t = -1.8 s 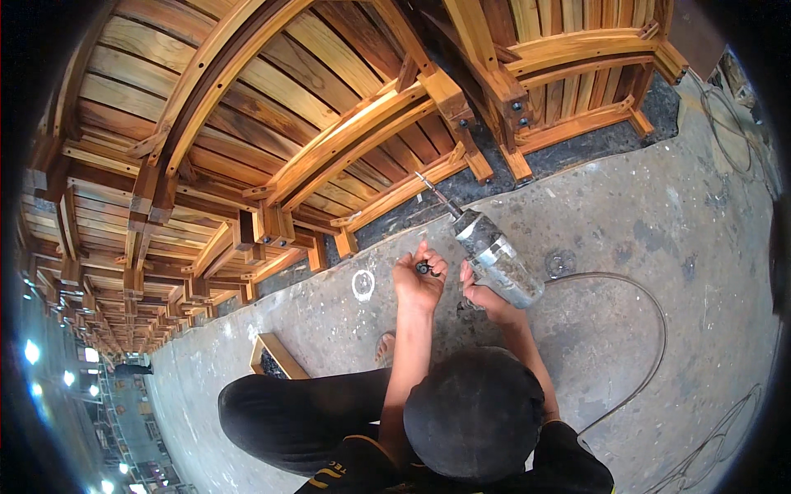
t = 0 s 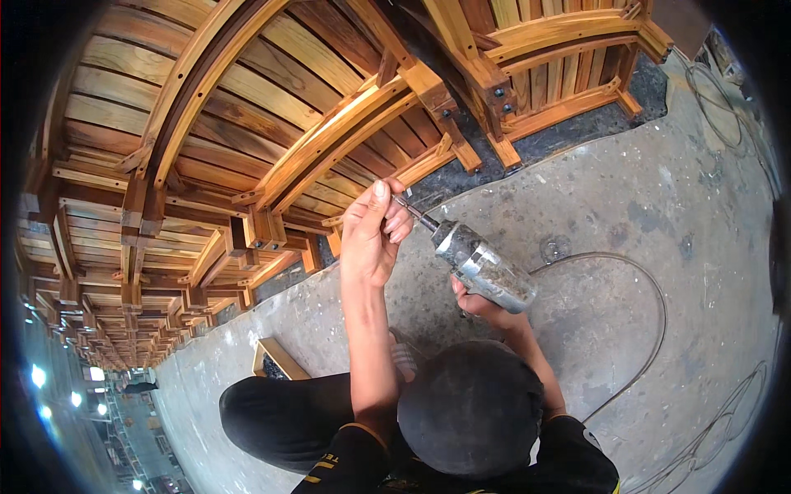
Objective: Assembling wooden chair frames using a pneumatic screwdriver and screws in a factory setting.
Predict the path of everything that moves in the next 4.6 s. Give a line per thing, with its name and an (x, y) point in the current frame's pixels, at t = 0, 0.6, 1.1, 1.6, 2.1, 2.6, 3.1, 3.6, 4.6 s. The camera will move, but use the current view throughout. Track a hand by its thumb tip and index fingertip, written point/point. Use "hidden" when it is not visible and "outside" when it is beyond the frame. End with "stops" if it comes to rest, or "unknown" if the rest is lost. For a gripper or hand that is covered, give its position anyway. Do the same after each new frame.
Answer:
silver pneumatic screwdriver: (483, 266) (496, 233) (481, 187) (478, 184) (481, 185) (480, 183) (485, 177) (486, 164) (479, 260)
handful of small black screws: (384, 226) hidden hidden hidden hidden hidden hidden hidden (416, 276)
black-capped screw: (388, 191) (425, 137) (446, 108) (439, 106) (441, 106) (440, 106) (448, 114) (445, 110) hidden
left hand: (378, 183)/(400, 190) (437, 141)/(455, 155) (442, 120)/(457, 119) (442, 118)/(453, 117) (443, 120)/(454, 116) (443, 120)/(454, 114) (407, 252)/(416, 255) (409, 281)/(414, 285) (421, 269)/(425, 264)
right hand: (457, 297)/(454, 281) (469, 266)/(469, 248) (462, 216)/(461, 201) (459, 213)/(458, 196) (460, 214)/(460, 196) (462, 213)/(460, 197) (462, 208)/(465, 190) (459, 198)/(459, 175) (468, 298)/(470, 275)

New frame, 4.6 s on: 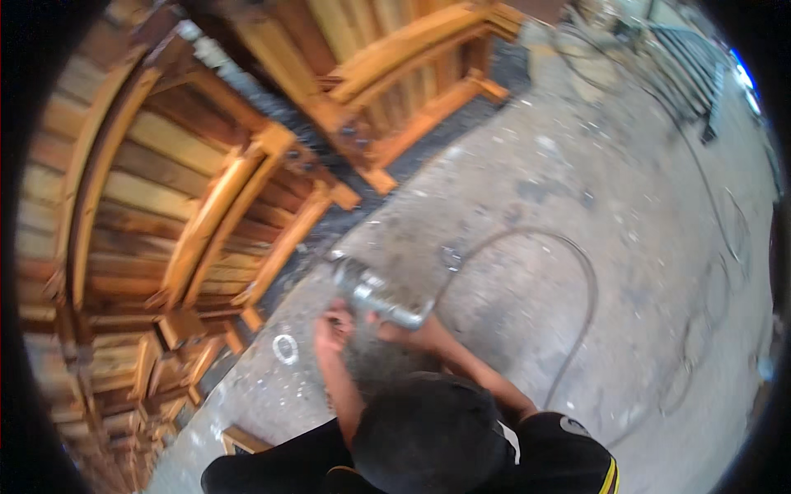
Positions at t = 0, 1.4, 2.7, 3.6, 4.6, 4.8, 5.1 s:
silver pneumatic screwdriver: (378, 294) (447, 289) (400, 268) (403, 287) (402, 289) (397, 285) (402, 276)
handful of small black screws: (334, 324) (353, 282) (333, 320) (271, 269) (276, 274) (275, 274) (260, 218)
black-capped screw: hidden hidden hidden hidden (281, 250) (281, 247) (279, 224)
left hand: (336, 315)/(338, 309) (343, 255)/(357, 247) (322, 309)/(324, 301) (243, 237)/(274, 228) (259, 238)/(281, 246) (262, 234)/(284, 242) (263, 205)/(291, 215)
right hand: (381, 332)/(374, 310) (439, 325)/(431, 309) (378, 313)/(372, 296) (385, 332)/(377, 316) (387, 333)/(378, 318) (386, 328)/(378, 313) (389, 315)/(383, 298)

